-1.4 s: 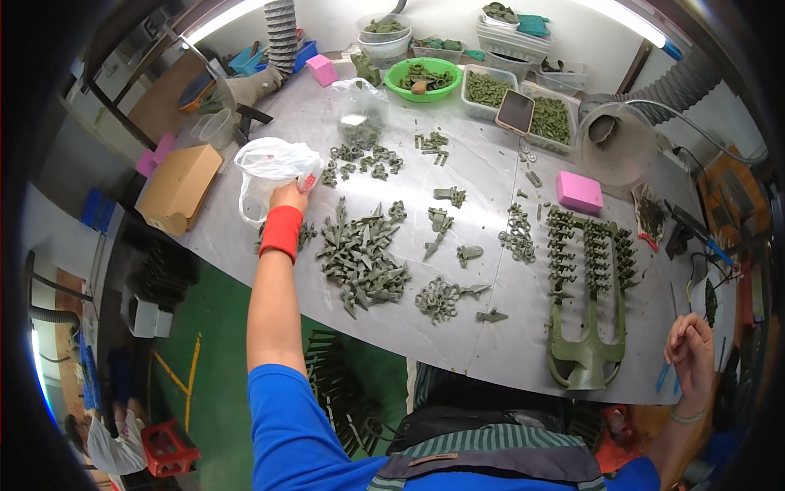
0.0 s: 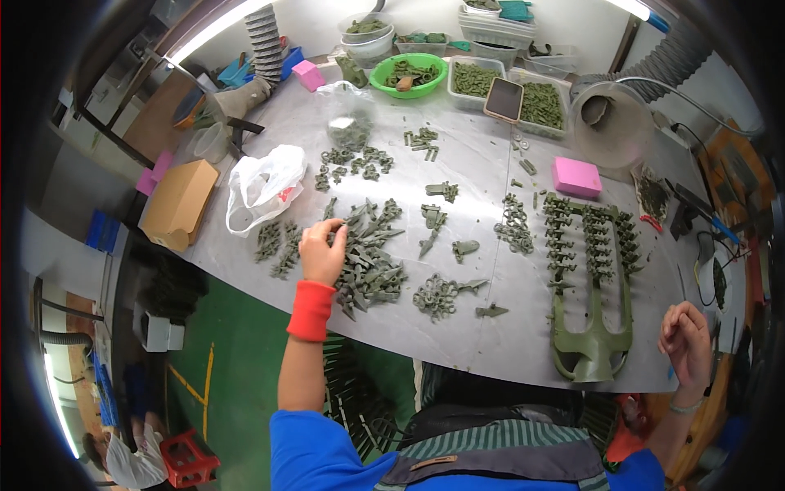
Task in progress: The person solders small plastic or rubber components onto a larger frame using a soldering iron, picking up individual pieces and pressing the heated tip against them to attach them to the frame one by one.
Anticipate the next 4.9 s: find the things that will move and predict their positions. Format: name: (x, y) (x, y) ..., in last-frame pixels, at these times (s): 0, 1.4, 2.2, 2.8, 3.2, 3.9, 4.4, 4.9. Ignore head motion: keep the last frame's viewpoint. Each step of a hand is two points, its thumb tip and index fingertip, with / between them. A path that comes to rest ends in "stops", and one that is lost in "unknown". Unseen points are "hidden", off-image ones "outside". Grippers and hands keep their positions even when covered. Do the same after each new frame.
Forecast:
blue-handled soldering iron: (709, 216) (709, 216) (709, 216) (709, 216) (709, 216) (709, 216) (718, 217) (711, 311)
small green plastic piece: (465, 249) (465, 249) (465, 249) (465, 249) (465, 249) (465, 249) (465, 249) (515, 278)
left hand: (345, 232)/(342, 226) (387, 279)/(386, 262) (489, 369)/(501, 360) (486, 368)/(496, 358) (492, 366)/(500, 358) (485, 371)/(490, 364) (447, 250)/(444, 237) (503, 287)/(507, 276)

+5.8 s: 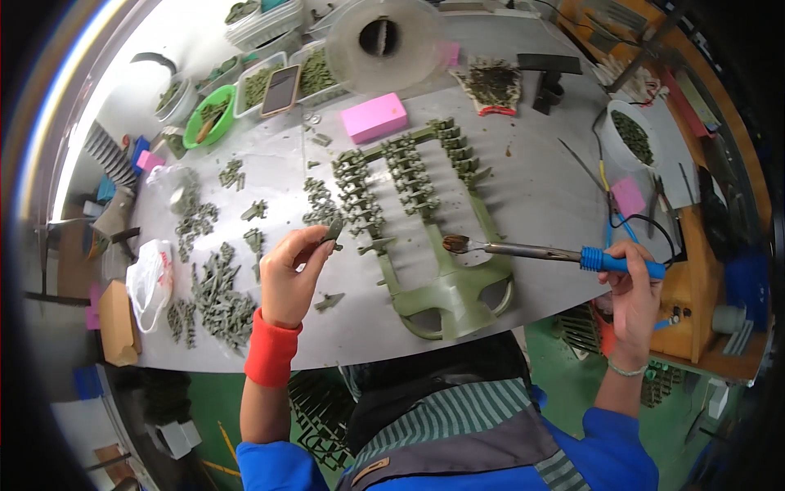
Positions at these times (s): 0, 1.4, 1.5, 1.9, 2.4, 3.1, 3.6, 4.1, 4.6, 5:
blue-handled soldering iron: (558, 254) (525, 257) (538, 254) (618, 174) (571, 69) stops
small pink block: (628, 196) (628, 196) (628, 196) (628, 196) (628, 196) (625, 181) (625, 165) (423, 91) (420, 93) (428, 92)
small green plastic piece: (332, 232) (267, 271) stops
left hand: (327, 247)/(325, 234) (323, 294)/(326, 281) (352, 314)/(349, 290) (424, 319)/(422, 287) (367, 341)/(378, 343) (332, 131)/(323, 115) (368, 135)/(351, 122) (364, 130)/(352, 106) (376, 132)/(371, 99) (366, 325)/(379, 314)
right hand: (633, 249)/(616, 252) (615, 240)/(600, 249) (627, 239)/(611, 247) (677, 197)/(666, 193) (609, 62)/(602, 67) (630, 180)/(638, 175) (621, 200)/(635, 161) (441, 95)/(424, 82) (434, 102)/(422, 81) (501, 270)/(506, 275)

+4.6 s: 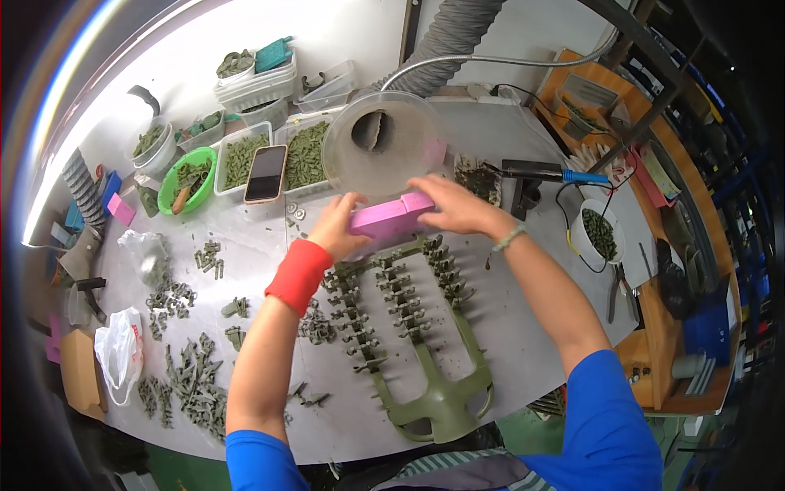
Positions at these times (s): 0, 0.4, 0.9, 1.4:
large green three-pronged frame: (417, 340) (418, 340) (414, 345) (436, 323)
small pink block: (418, 209) (434, 220) stops
left hand: (365, 238)/(364, 202) (362, 429)/(370, 415) (432, 484)/(401, 420) (511, 411)/(489, 375)
right hand: (426, 213)/(416, 189) (482, 377)/(484, 376) (474, 386)/(454, 391) (536, 325)/(522, 328)

